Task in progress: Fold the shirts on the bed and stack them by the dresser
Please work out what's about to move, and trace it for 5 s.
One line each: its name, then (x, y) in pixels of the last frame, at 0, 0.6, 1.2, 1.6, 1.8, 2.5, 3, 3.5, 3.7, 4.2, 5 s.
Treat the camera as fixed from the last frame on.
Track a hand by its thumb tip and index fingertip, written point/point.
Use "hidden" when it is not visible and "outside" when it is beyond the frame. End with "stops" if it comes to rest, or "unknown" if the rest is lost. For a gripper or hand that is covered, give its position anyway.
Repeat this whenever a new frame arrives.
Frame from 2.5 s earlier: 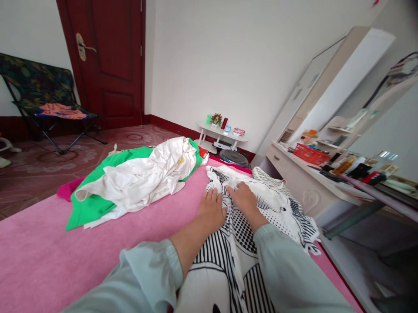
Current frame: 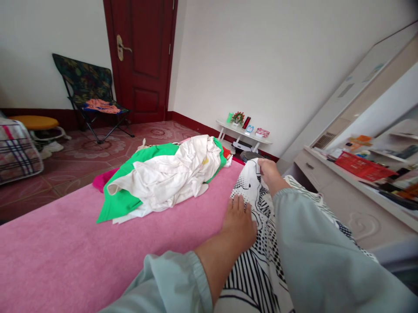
black-and-white patterned shirt: (263, 239) (263, 238) (265, 240) (264, 238) (265, 238) (272, 245) (277, 249) (278, 248) (278, 249) (279, 250) (279, 253)
right hand: (256, 161)/(259, 161) (247, 174)/(251, 163) (258, 178)/(258, 181) (263, 181)/(263, 178) (257, 179)/(254, 176) (261, 178)/(261, 183) (271, 198)/(272, 206) (284, 201)/(282, 202) (290, 205)/(290, 202) (276, 207)/(279, 211) (288, 215)/(286, 206)

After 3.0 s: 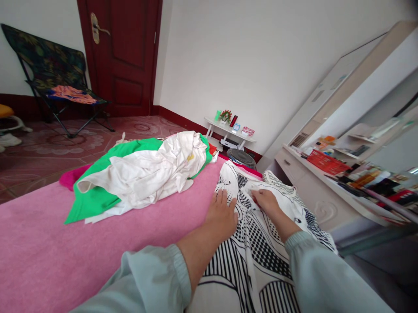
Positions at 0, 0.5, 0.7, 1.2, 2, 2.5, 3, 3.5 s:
black-and-white patterned shirt: (255, 237) (256, 236) (256, 237) (257, 237) (256, 240) (250, 253) outside outside
left hand: (238, 213)/(235, 198) (239, 213)/(236, 198) (239, 213)/(237, 200) (239, 214)/(238, 199) (240, 215)/(238, 200) (242, 217)/(235, 199) (234, 254)/(230, 224) outside
right hand: (252, 191)/(253, 198) (262, 194)/(262, 195) (268, 197)/(268, 194) (256, 199)/(258, 203) (265, 205)/(264, 198) (247, 213)/(249, 199) (262, 256)/(264, 233) outside

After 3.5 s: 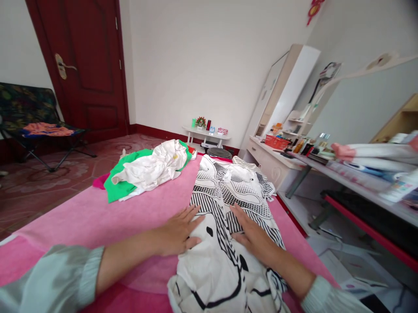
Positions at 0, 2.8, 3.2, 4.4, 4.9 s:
black-and-white patterned shirt: (225, 224) (222, 208) (224, 224) (217, 216) (219, 208)
left hand: (200, 238)/(206, 217) (222, 191)/(220, 181) (222, 193)/(223, 183) (217, 168)/(220, 161) (217, 177)/(220, 173)
right hand: (235, 232)/(231, 208) (225, 166)/(227, 163) (255, 222)/(261, 228) unknown

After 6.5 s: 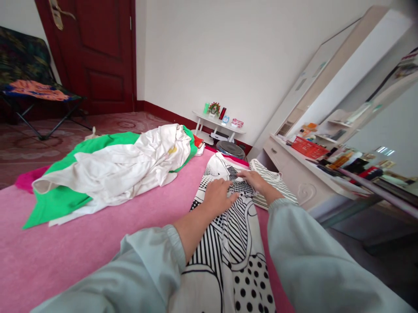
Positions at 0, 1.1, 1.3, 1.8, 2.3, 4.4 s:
black-and-white patterned shirt: (225, 235) (222, 232) (222, 231) (222, 232) (221, 235) (225, 225)
left hand: (238, 194)/(233, 186) (217, 175)/(214, 167) (213, 175)/(212, 165) (215, 177)/(217, 170) unknown

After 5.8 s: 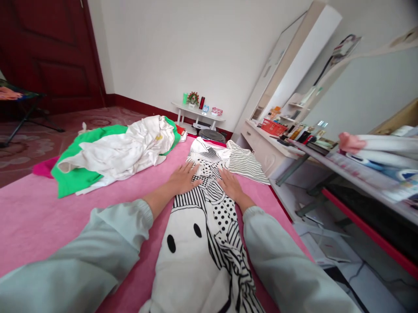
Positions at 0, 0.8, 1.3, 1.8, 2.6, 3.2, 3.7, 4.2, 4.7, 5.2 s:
black-and-white patterned shirt: (204, 214) (207, 232) (208, 232) (216, 188) (211, 183) (211, 183) (207, 181) (203, 180) (206, 180) (208, 180)
left hand: (203, 180)/(199, 165) (160, 245)/(178, 240) (180, 264)/(195, 267) unknown
right hand: (218, 180)/(220, 170) (254, 261)/(233, 244) (237, 280)/(218, 268) (237, 177)/(231, 177) (226, 184)/(235, 173) (210, 159)/(213, 159) (216, 157)/(216, 160) (199, 149)/(198, 149) (220, 174)/(219, 170) (230, 194)/(226, 186)

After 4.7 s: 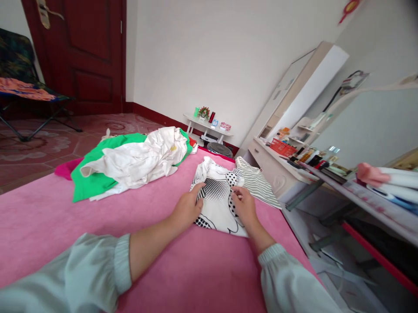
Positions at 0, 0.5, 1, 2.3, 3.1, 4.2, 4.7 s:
black-and-white patterned shirt: (217, 198) (220, 199) (221, 199) (224, 209) (210, 206) (212, 204) (214, 204)
left hand: (202, 200)/(205, 185) (202, 200)/(205, 194) (204, 199)/(202, 192) (227, 224)/(232, 214) (204, 177)/(206, 173) (225, 168)/(223, 165) (221, 176)/(221, 173)
right hand: (232, 193)/(230, 189) (242, 218)/(238, 208) (243, 217)/(238, 206) (237, 201)/(232, 204) (221, 194)/(216, 193) (220, 195)/(214, 193) (233, 185)/(231, 179)

